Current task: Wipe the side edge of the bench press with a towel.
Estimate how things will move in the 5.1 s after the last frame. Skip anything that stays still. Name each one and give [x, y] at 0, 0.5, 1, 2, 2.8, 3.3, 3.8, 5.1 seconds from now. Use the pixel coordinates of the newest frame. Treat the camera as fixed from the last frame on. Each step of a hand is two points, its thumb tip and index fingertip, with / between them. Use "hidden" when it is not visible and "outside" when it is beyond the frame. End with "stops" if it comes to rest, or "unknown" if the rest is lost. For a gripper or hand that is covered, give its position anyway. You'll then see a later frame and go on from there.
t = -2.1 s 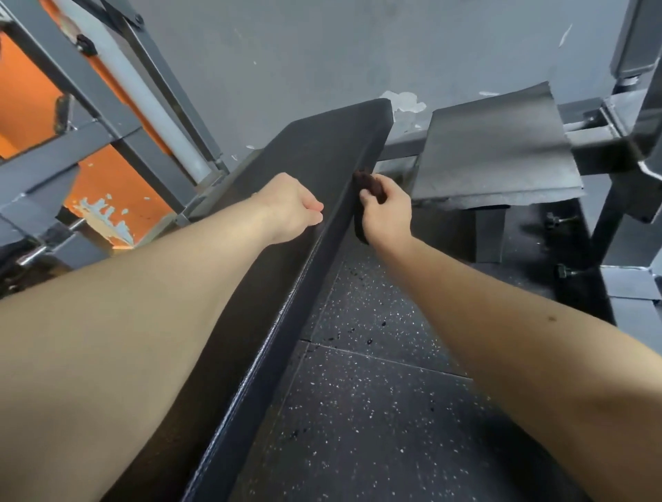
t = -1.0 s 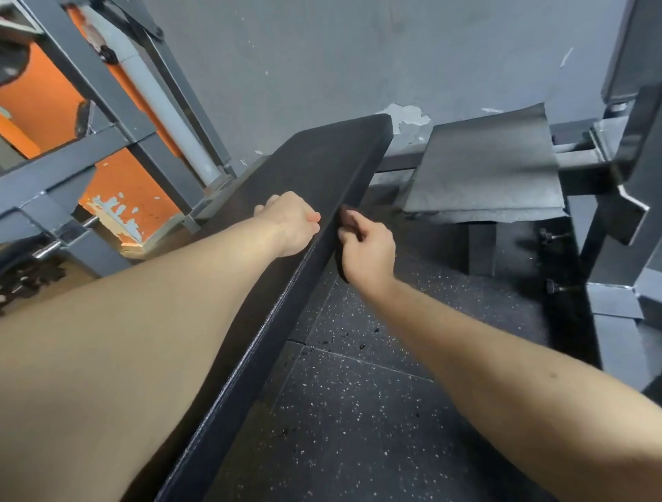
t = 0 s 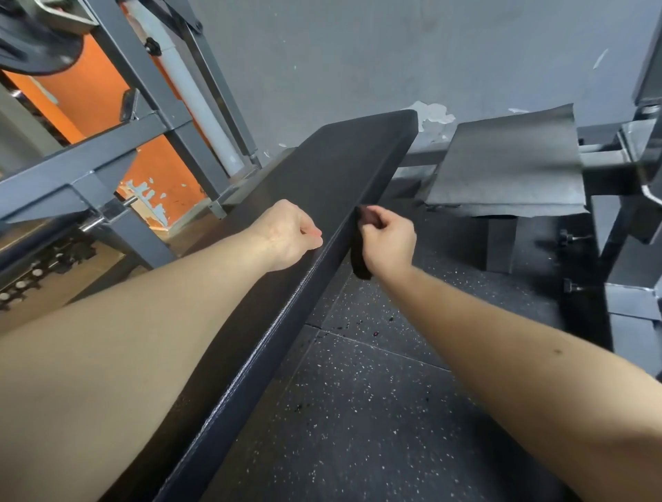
dark brown folded towel: [360, 236] [336, 274] [327, 293] [343, 258] [310, 316] [319, 300] [320, 303] [290, 343]
left hand: [317, 235]/[318, 236] [317, 237]/[319, 235] [313, 239]/[319, 231] [289, 265]/[292, 264] [287, 270]/[290, 264] [274, 290]/[277, 287] [248, 324]/[249, 328] [235, 342]/[235, 343]
right hand: [364, 217]/[357, 210] [332, 262]/[327, 258] [329, 289]/[320, 284] [345, 243]/[337, 238] [309, 309]/[307, 310] [318, 297]/[316, 296] [317, 294]/[315, 291] [294, 347]/[288, 338]

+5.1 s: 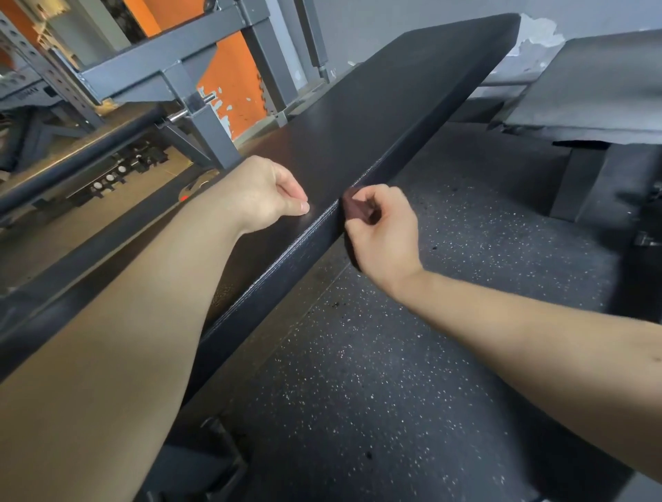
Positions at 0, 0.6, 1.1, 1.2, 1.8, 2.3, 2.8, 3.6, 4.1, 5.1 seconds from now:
dark brown folded towel: [352, 215] [357, 212] [364, 213] [377, 187] [371, 189] [361, 200] [372, 247] [343, 237] [312, 273] [313, 263]
left hand: [307, 204]/[307, 205] [308, 207]/[304, 208] [328, 197]/[326, 190] [348, 190]/[351, 172] [364, 172]/[356, 171] [345, 172]/[344, 179] [304, 224]/[289, 214] [260, 250]/[254, 251] [251, 264]/[250, 263] [223, 285]/[227, 289]
right hand: [354, 221]/[352, 210] [355, 206]/[357, 201] [376, 196]/[376, 183] [388, 174]/[386, 164] [385, 162]/[409, 145] [370, 203]/[372, 179] [385, 235]/[382, 218] [346, 216]/[353, 212] [321, 256]/[319, 255] [320, 243]/[317, 243]

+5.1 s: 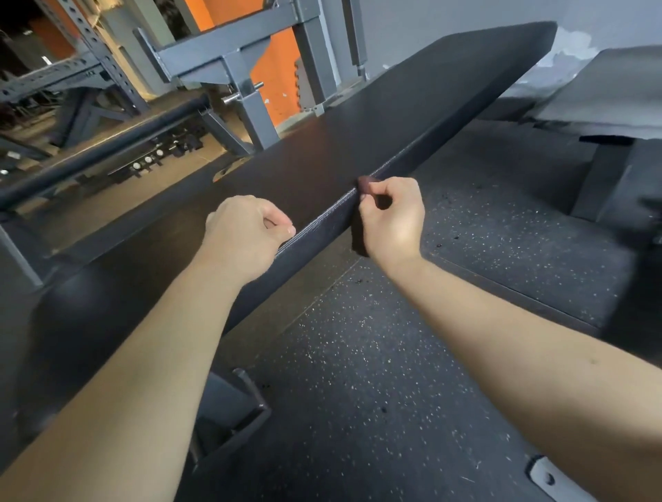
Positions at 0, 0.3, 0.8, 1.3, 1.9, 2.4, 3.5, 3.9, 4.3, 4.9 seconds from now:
dark brown folded towel: [360, 213] [324, 257] [292, 289] [289, 286] [282, 292] [322, 259] [254, 315] [289, 272] [302, 261] [279, 340]
left hand: [288, 220]/[291, 223] [273, 229]/[278, 234] [250, 251]/[254, 247] [252, 253]/[254, 247] [235, 268]/[239, 264] [224, 274]/[223, 275] [222, 285]/[221, 281] [222, 286]/[212, 270] [224, 285]/[216, 280] [223, 284]/[222, 265]
right hand: [368, 197]/[366, 194] [329, 233]/[327, 234] [301, 268]/[303, 274] [296, 266]/[296, 270] [289, 274]/[291, 280] [328, 236]/[328, 238] [261, 300]/[260, 299] [294, 265]/[295, 254] [308, 237]/[307, 231] [291, 312]/[285, 305]

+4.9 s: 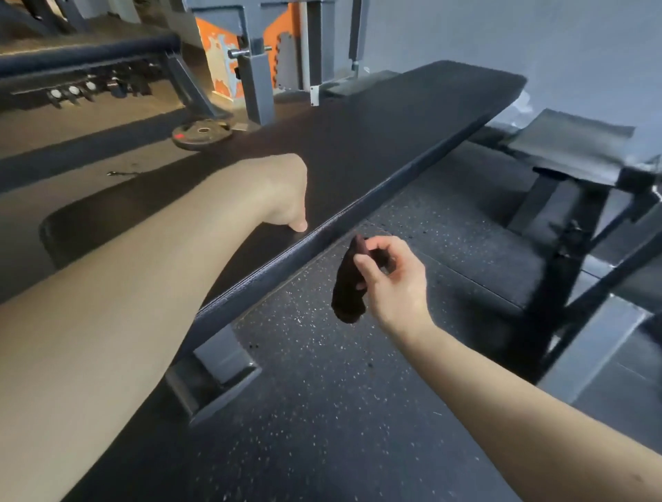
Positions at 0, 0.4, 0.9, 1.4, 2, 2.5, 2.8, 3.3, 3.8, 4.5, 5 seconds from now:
dark brown folded towel: [351, 282] [357, 270] [335, 253] [286, 311] [282, 302] [329, 254] [324, 250] [309, 272] [326, 254] [328, 260] [240, 341]
left hand: [306, 225]/[297, 210] [310, 229]/[291, 211] [296, 228]/[287, 227] [228, 276]/[234, 285] [194, 294]/[198, 296] [192, 302]/[198, 301] [193, 308]/[196, 294] [192, 309]/[196, 293] [196, 310]/[199, 292] stops
right hand: [362, 259]/[363, 251] [374, 246]/[372, 240] [346, 228]/[350, 221] [295, 281]/[300, 279] [291, 276]/[290, 275] [347, 225]/[340, 217] [332, 243]/[339, 220] [322, 247]/[321, 239] [339, 239]/[339, 240] [341, 249]/[348, 227] [242, 317]/[248, 318]

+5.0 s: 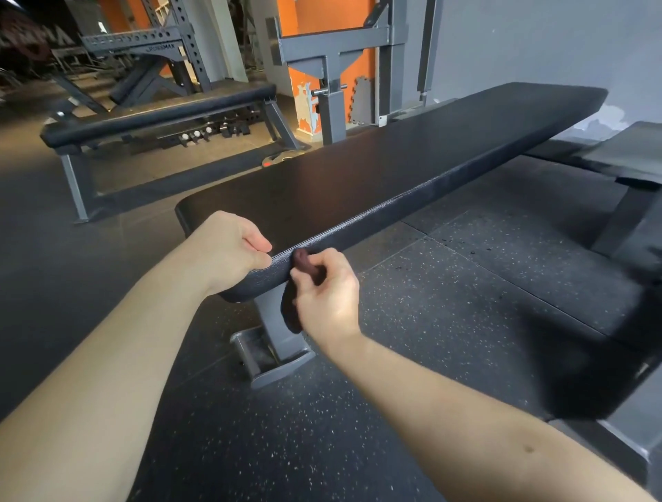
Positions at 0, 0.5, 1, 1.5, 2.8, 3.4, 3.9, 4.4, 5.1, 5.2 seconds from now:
dark brown folded towel: [295, 288] [330, 248] [344, 250] [333, 255] [317, 263] [297, 285] [406, 202] [349, 254] [305, 260] [275, 276]
left hand: [268, 257]/[270, 247] [267, 255]/[269, 246] [239, 258]/[234, 248] [231, 262]/[230, 253] [217, 275]/[213, 258] [257, 256]/[248, 244] [260, 253]/[251, 244] [262, 253]/[253, 247] stops
right hand: [298, 270]/[303, 270] [333, 244]/[335, 236] [354, 230]/[357, 227] [337, 239]/[337, 231] [322, 242]/[323, 239] [300, 259]/[304, 261] [409, 218]/[406, 189] [363, 249]/[353, 238] [302, 257]/[301, 246] [272, 272]/[271, 263]

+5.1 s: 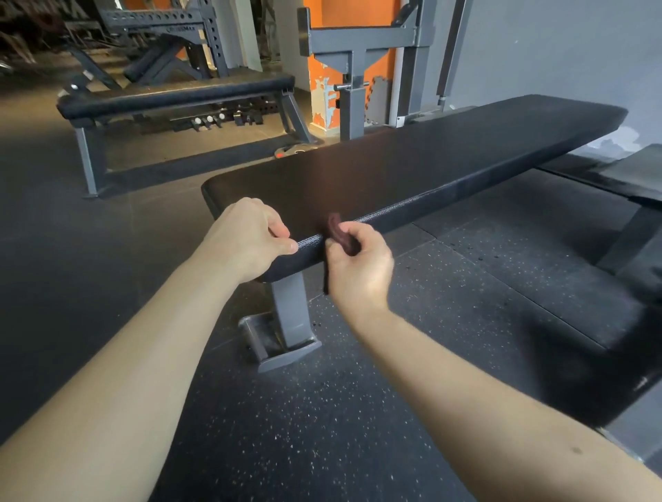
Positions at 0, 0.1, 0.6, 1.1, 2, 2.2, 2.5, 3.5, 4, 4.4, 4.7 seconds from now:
dark brown folded towel: [333, 246] [305, 259] [282, 271] [255, 279] [257, 288] [229, 293] [317, 277] [246, 363] hidden hidden hidden
left hand: [293, 237]/[286, 231] [292, 239]/[286, 231] [227, 252]/[228, 251] [219, 263]/[211, 264] [222, 259]/[220, 263] [216, 264]/[214, 269] [223, 282]/[219, 284] [245, 365]/[243, 354] unknown
right hand: [331, 243]/[331, 232] [302, 255]/[302, 246] [282, 267]/[286, 258] [253, 288]/[253, 276] [262, 279]/[260, 272] [235, 283]/[234, 274] [316, 275]/[322, 269] [274, 370]/[261, 352] unknown

